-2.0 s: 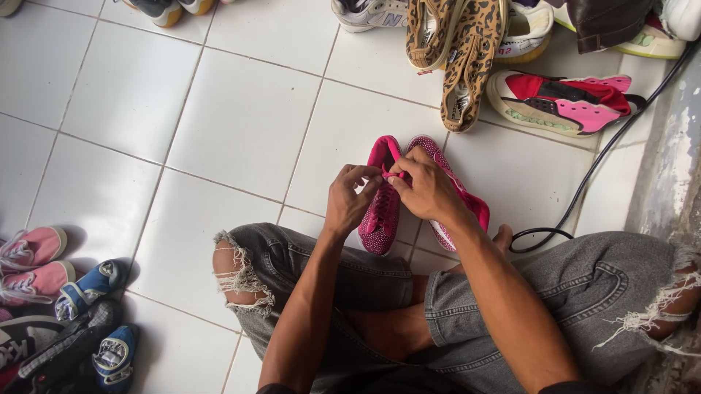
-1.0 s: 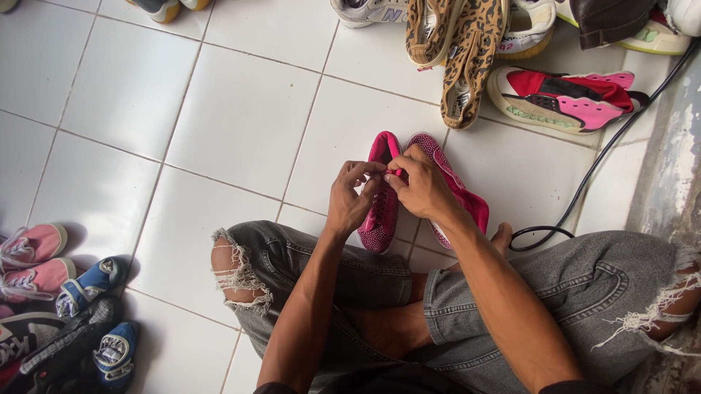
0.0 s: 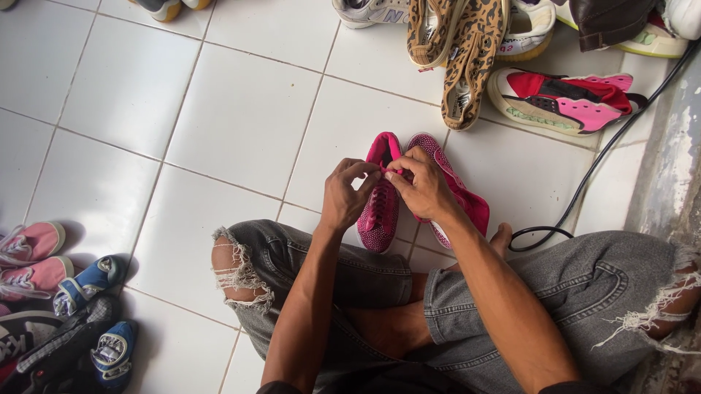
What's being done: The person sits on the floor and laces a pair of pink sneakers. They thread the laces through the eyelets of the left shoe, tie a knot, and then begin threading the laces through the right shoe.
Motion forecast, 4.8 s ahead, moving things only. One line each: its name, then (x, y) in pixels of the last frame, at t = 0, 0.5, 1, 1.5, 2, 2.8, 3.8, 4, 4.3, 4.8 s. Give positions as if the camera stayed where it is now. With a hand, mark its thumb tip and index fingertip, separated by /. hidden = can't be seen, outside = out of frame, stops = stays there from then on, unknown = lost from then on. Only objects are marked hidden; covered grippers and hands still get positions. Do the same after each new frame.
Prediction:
left hand: (380, 175)/(380, 169) (380, 173)/(378, 172) (376, 174)/(377, 171) (372, 183)/(386, 170) (373, 180)/(379, 174) (378, 179)/(376, 176) (380, 178)/(380, 172) (380, 183)/(386, 171) (377, 183)/(382, 170) (385, 195)/(391, 176)

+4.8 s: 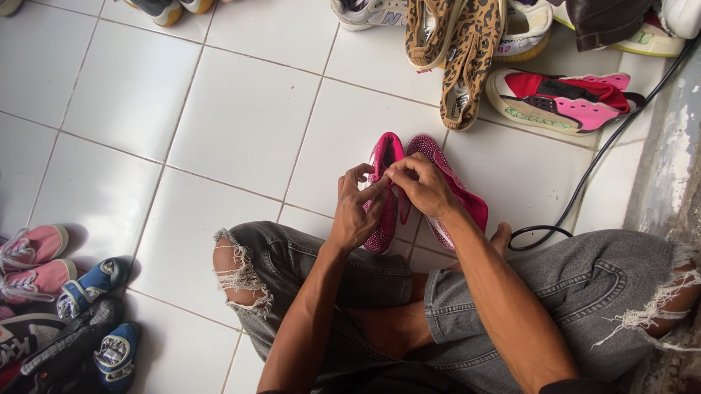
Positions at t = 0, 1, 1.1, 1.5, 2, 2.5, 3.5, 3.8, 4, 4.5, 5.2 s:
pink shoelace: (390, 181) (379, 178) (378, 177) (385, 178) (386, 179) (386, 177) (390, 178) (389, 179) (389, 178) (378, 177) (365, 169)
left hand: (384, 194)/(391, 175) (371, 176)/(368, 175) (357, 170)/(356, 171) (335, 163)/(337, 162) (324, 161)/(327, 158) (326, 162)/(328, 158) (369, 170)/(363, 170) (373, 175)/(366, 175) (371, 175)/(365, 176) (362, 176)/(362, 176) (283, 169)/(288, 165)
right hand: (389, 172)/(388, 172) (389, 174)/(386, 173) (392, 171)/(386, 172) (403, 164)/(393, 157) (412, 182)/(407, 168) (422, 169)/(412, 142) (421, 167)/(415, 175) (417, 171)/(414, 180) (421, 170)/(416, 176) (397, 165)/(375, 162) (406, 167)/(392, 162)

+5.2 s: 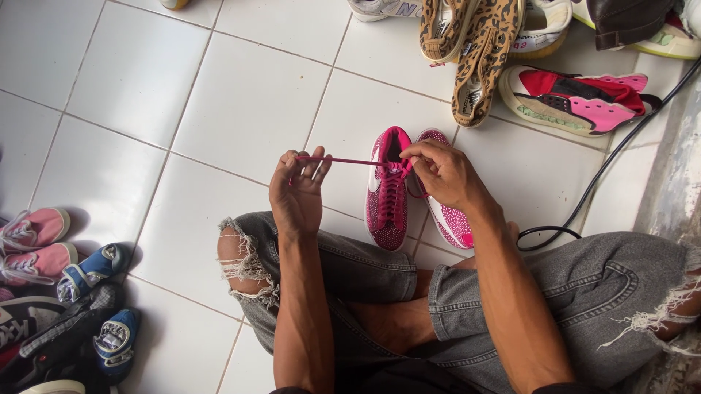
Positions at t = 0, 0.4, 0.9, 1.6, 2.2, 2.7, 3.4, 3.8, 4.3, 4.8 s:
pink shoelace: (375, 164) (370, 177) (382, 187) (411, 175) (351, 175) (385, 176) (389, 184) (393, 184) (387, 174) (391, 177)
left hand: (292, 160)/(296, 157) (311, 161)/(312, 163) (373, 185)/(372, 182) (392, 187)/(384, 161) (358, 174)/(360, 170) (333, 164)/(343, 160) (372, 183)/(376, 192) (413, 201)/(411, 201) (396, 190)/(392, 191) (392, 174)/(385, 165)
right hand: (416, 163)/(402, 158) (397, 171)/(389, 163) (380, 189)/(370, 169) (436, 174)/(428, 169) (369, 190)/(360, 177) (415, 185)/(415, 179) (414, 187)/(400, 182) (398, 190)/(392, 182) (385, 173)/(380, 169) (394, 167)/(387, 167)

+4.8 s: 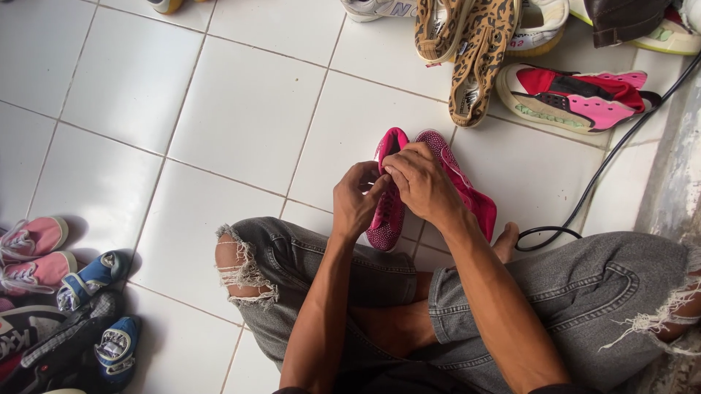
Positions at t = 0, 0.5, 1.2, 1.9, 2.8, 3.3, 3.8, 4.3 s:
left hand: (388, 176)/(381, 167) (387, 178)/(384, 166) (383, 177)/(383, 170) (364, 171)/(368, 170) (379, 174)/(376, 165) (363, 174)/(374, 168) (353, 173)/(366, 167) (379, 177)/(389, 161)
right hand: (390, 169)/(383, 168) (391, 170)/(391, 171) (398, 171)/(395, 165) (395, 174)/(394, 168) (395, 183)/(394, 176) (393, 180)/(389, 158) (393, 178)/(388, 165) (401, 178)/(396, 169)

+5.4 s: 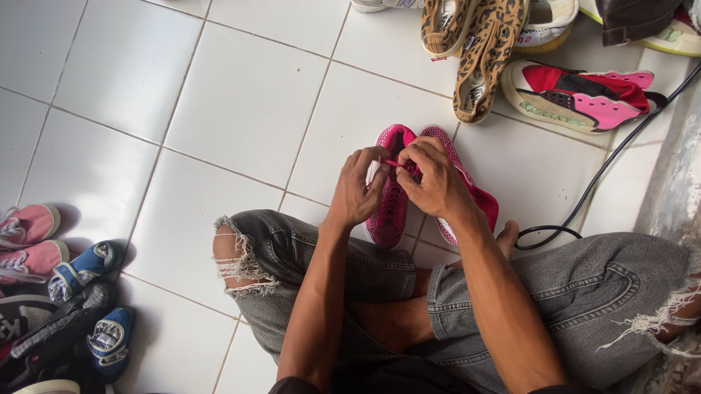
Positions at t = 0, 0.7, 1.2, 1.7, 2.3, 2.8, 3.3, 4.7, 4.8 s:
pink dotted high-top sneaker: (390, 187) (390, 186) (389, 186) (388, 185) (387, 184) (381, 176) (380, 175) (377, 196) (374, 196)
pink shoelace: (391, 166) (390, 175) (390, 179) (390, 177) (389, 174) (384, 167) (384, 167) (385, 186) (387, 184)
left hand: (388, 166)/(390, 154) (387, 172)/(387, 166) (381, 168)/(380, 161) (376, 168)/(377, 165) (377, 169)/(379, 164) (372, 161)/(372, 155) (375, 161)/(375, 156) (376, 201)/(383, 198) (387, 205)/(391, 197)
right hand: (398, 169)/(401, 167) (405, 170)/(402, 166) (408, 177)/(392, 146) (417, 171)/(416, 172) (414, 169)/(412, 166) (409, 165)/(397, 158) (401, 163)/(404, 161) (396, 168)/(403, 184) (405, 144)/(410, 164)

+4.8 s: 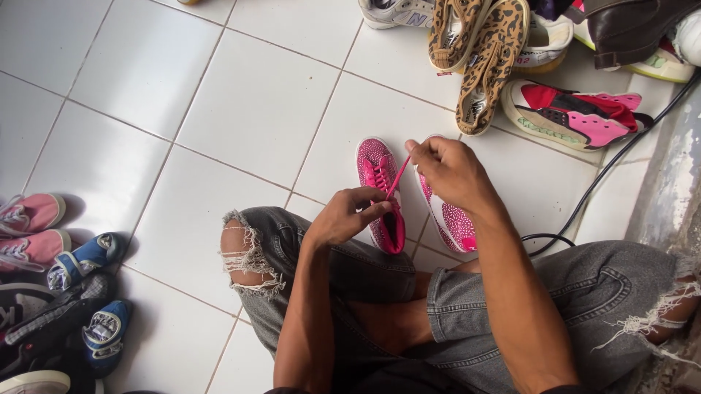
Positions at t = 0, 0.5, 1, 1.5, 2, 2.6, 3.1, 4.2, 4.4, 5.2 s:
pink shoelace: (393, 185) (389, 174) (390, 170) (386, 171) (386, 173) (386, 174) (385, 175) (386, 180) (390, 186) (398, 196)
left hand: (392, 204)/(396, 198) (384, 190)/(381, 200) (390, 192)/(389, 188) (385, 188)/(383, 181) (378, 199)/(377, 198) (382, 200)/(378, 202) (383, 200)/(384, 204) (390, 194)/(389, 204) (388, 192)/(386, 204) (384, 199)/(380, 206)
right hand: (412, 147)/(415, 167) (390, 200)/(384, 197) (382, 205)/(385, 192) (379, 206)/(383, 195) (382, 211)/(383, 196) (388, 212)/(384, 194) (391, 206)/(387, 199) (391, 210)/(395, 204) (399, 195)/(406, 186) (413, 199)/(410, 199)

